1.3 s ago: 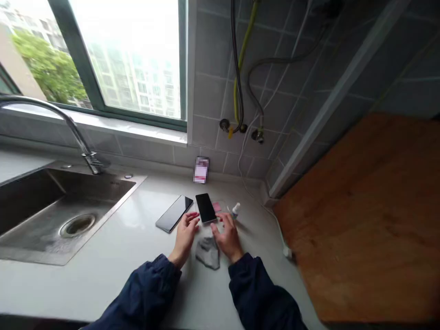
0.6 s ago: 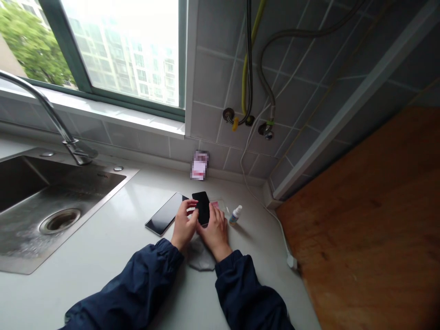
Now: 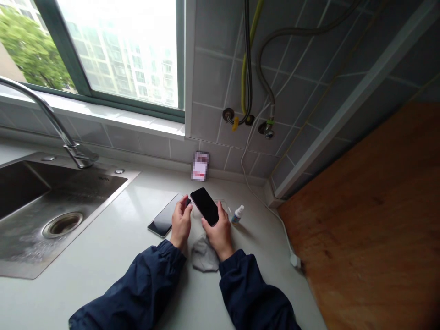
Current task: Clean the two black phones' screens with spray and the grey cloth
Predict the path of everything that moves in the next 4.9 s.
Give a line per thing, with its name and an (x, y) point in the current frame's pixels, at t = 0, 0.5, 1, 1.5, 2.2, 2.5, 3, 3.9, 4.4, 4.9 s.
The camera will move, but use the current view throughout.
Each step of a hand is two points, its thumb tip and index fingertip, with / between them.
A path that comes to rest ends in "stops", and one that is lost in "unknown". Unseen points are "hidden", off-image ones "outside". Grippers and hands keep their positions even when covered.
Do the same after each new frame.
black smartphone: (206, 206) (197, 213) (200, 219) stops
small white spray bottle: (237, 215) (237, 215) (238, 214) (238, 215) (221, 228) (220, 228) (219, 227) (220, 222) (240, 219) (238, 220)
left hand: (192, 203)/(189, 196) (186, 201)/(207, 205) (193, 208)/(207, 205) (195, 208)/(208, 207) (196, 207)/(209, 211) (197, 207)/(210, 212) (198, 208)/(210, 210) (196, 207)/(210, 207) stops
right hand: (204, 219)/(218, 200) (206, 226)/(207, 214) (230, 216)/(242, 206) (232, 215)/(240, 204) (215, 231)/(214, 214) (214, 230)/(213, 216) (214, 230)/(213, 216) (214, 225)/(217, 207) (233, 214)/(245, 203) (192, 271)/(205, 260)

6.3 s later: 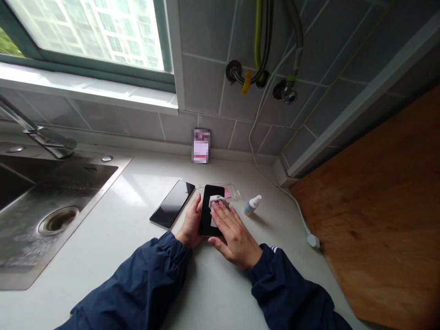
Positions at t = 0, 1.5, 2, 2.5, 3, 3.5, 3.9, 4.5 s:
black smartphone: (212, 210) (213, 209) (216, 214) (216, 215) (217, 218) (217, 220) (214, 214) (213, 214)
grey cloth: (217, 207) (212, 217) (221, 203) (220, 204) (224, 200) (223, 200) (209, 220) (217, 208)
left hand: (202, 194)/(221, 195) (198, 192)/(222, 198) (205, 194)/(227, 196) (206, 197)/(225, 196) (210, 197)/(229, 196) (207, 195)/(226, 193) (199, 192)/(224, 199) (199, 192)/(223, 197)
right hand: (209, 240)/(210, 208) (207, 260)/(200, 239) (209, 240)/(209, 210) (220, 229)/(215, 209) (215, 226)/(220, 199) (215, 224)/(219, 198) (206, 252)/(201, 224) (216, 231)/(212, 208)

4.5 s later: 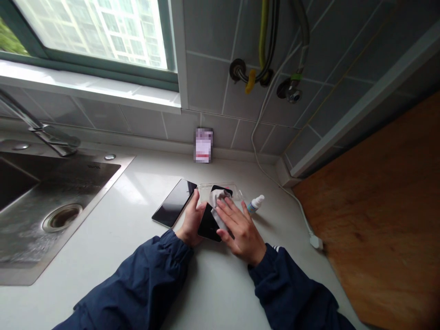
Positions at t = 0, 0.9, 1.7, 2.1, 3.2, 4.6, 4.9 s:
grey cloth: (219, 207) (218, 208) (211, 214) (229, 196) (209, 218) (208, 227) (214, 213)
left hand: (201, 191)/(225, 197) (205, 194)/(229, 199) (204, 194)/(226, 204) (212, 196)/(231, 196) (200, 191)/(224, 199) stops
right hand: (218, 231)/(215, 208) (211, 240)/(212, 208) (206, 257)/(203, 227) (218, 228)/(225, 199) (206, 267)/(199, 234) (215, 268)/(207, 244) (217, 243)/(210, 224)

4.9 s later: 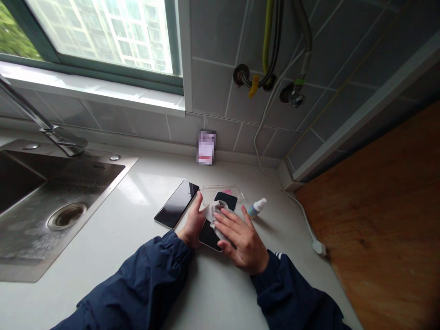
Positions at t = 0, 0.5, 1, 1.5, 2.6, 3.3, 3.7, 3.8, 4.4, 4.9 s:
black smartphone: (218, 220) (214, 212) (216, 217) (217, 213) (219, 225) (214, 211) stops
grey cloth: (217, 215) (210, 229) (219, 212) (207, 221) (228, 205) (204, 222) (212, 220) (214, 217) (221, 207) (205, 230)
right hand: (218, 245)/(212, 226) (216, 260)/(208, 238) (218, 240)/(214, 220) (205, 269)/(200, 235) (221, 231)/(224, 204) (208, 263)/(202, 233) (212, 249)/(207, 222) (214, 244)/(208, 219) (220, 231)/(215, 211) (206, 271)/(200, 242)

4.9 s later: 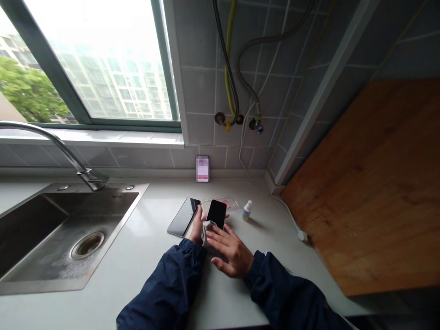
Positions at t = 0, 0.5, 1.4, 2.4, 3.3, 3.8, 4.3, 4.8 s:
grey cloth: (208, 230) (209, 228) (211, 221) (220, 206) (216, 213) (214, 217) (220, 210) (209, 228)
right hand: (212, 260)/(205, 239) (214, 249)/(208, 234) (216, 239)/(210, 225) (218, 225)/(214, 211) (215, 233)/(211, 215) (213, 237)/(208, 222) (217, 227)/(213, 214) (215, 251)/(207, 239)

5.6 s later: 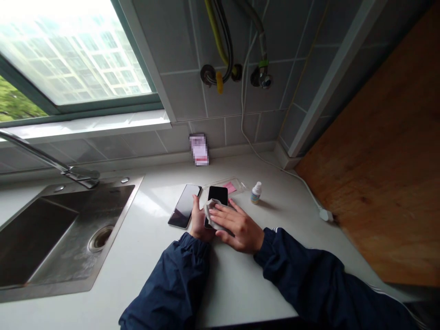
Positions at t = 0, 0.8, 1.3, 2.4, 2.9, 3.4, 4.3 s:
black smartphone: (217, 206) (217, 208) (223, 214) stops
grey cloth: (212, 212) (221, 199) (230, 198) (226, 193) (221, 202) stops
left hand: (197, 195)/(222, 196) (200, 193)/(221, 190) (218, 197)/(229, 193) (206, 193)/(223, 191) stops
right hand: (218, 234)/(208, 218) (221, 219)/(216, 202) (224, 213)/(228, 188) (224, 214)/(220, 194) (221, 223)/(214, 205) stops

